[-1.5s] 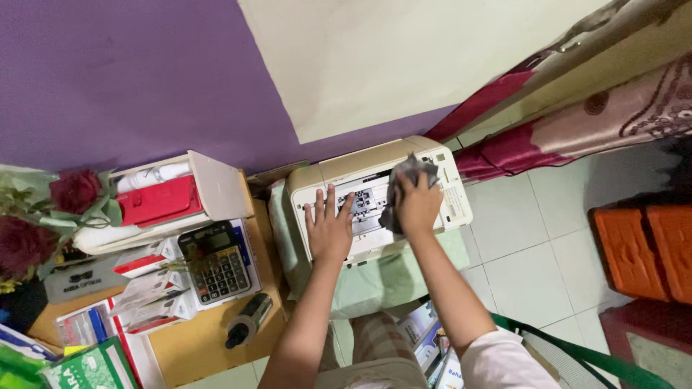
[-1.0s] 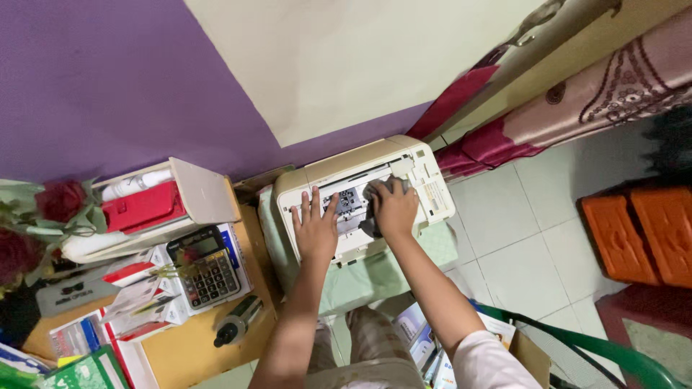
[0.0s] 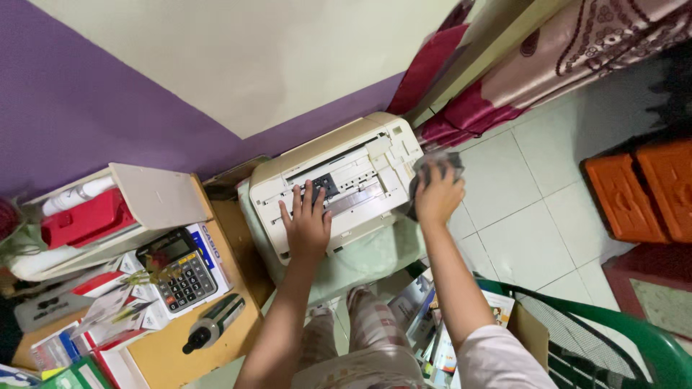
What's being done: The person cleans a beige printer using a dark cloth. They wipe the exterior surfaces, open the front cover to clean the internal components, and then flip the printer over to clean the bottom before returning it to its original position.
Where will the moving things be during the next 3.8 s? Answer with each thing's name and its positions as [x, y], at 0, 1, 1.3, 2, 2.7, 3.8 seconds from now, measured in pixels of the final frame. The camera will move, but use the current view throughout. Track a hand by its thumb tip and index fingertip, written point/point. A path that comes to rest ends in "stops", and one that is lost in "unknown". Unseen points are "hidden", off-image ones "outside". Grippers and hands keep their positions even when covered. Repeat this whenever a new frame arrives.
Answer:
dark gray cloth: [436, 173] [357, 239] [331, 258] [337, 260] [389, 240] [400, 237]
left hand: [330, 213]/[321, 189] [302, 245]/[285, 223] [271, 255]/[265, 234] [294, 255]/[270, 238] [311, 257]/[298, 236] [324, 278]/[329, 252]
right hand: [421, 174]/[429, 163] [345, 244]/[360, 231] [332, 276]/[330, 258] [333, 273]/[333, 260] [386, 251]/[395, 234] [386, 253]/[403, 227]

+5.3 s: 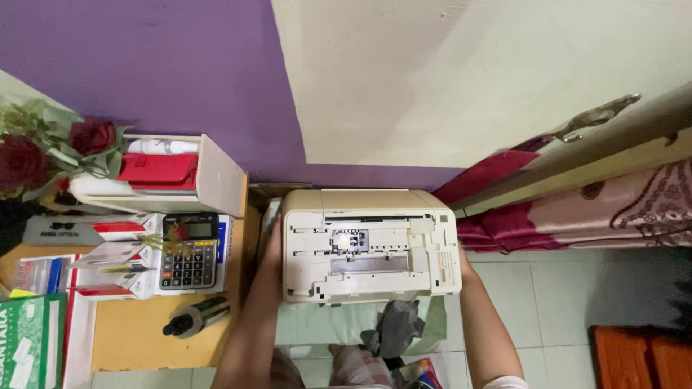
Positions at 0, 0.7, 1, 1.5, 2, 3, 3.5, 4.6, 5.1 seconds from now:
beige printer: [371, 245] [368, 249] [368, 256] [363, 268] [361, 277] [359, 309] [363, 318] [357, 259] [362, 258]
left hand: [278, 211]/[302, 211] [268, 225]/[295, 225] [252, 228]/[283, 225] [234, 241]/[266, 233] [260, 255]/[276, 254] [283, 301]/[271, 316] [288, 296]/[268, 313] [318, 277]/[300, 250] [329, 297]/[298, 265]
right hand: [444, 231]/[428, 232] [438, 218]/[422, 214] [451, 234]/[435, 231] [479, 239]/[449, 238] [450, 249]/[435, 251] [443, 294]/[451, 301] [444, 302]/[457, 312] [453, 276]/[467, 271] [444, 310]/[446, 306]

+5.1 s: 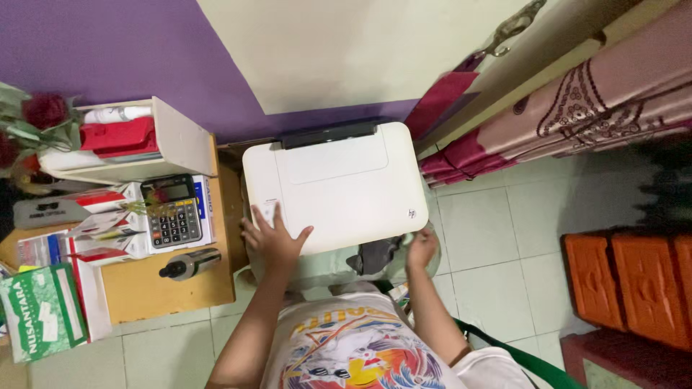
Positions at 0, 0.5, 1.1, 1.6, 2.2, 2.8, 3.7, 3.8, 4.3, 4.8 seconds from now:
dark gray cloth: [374, 256] [374, 256] [374, 256] [374, 256] [369, 261] [414, 252] [422, 224] [423, 199] [405, 183] [290, 220]
left hand: [310, 228]/[276, 204] [300, 234]/[243, 216] [297, 180]/[276, 172] [297, 150]/[283, 132] [347, 229]/[348, 204] [338, 231]/[340, 205] [331, 217]/[328, 190] [334, 217]/[331, 189] [322, 219]/[319, 192] [255, 269]/[250, 242]
right hand: [421, 226]/[424, 224] [407, 223]/[421, 212] [381, 167]/[388, 165] [385, 149]/[391, 137] [362, 255]/[386, 242] [421, 268]/[437, 246] [430, 199]/[421, 200] [424, 169]/[410, 175] [387, 194]/[399, 177] [291, 242]/[292, 229]

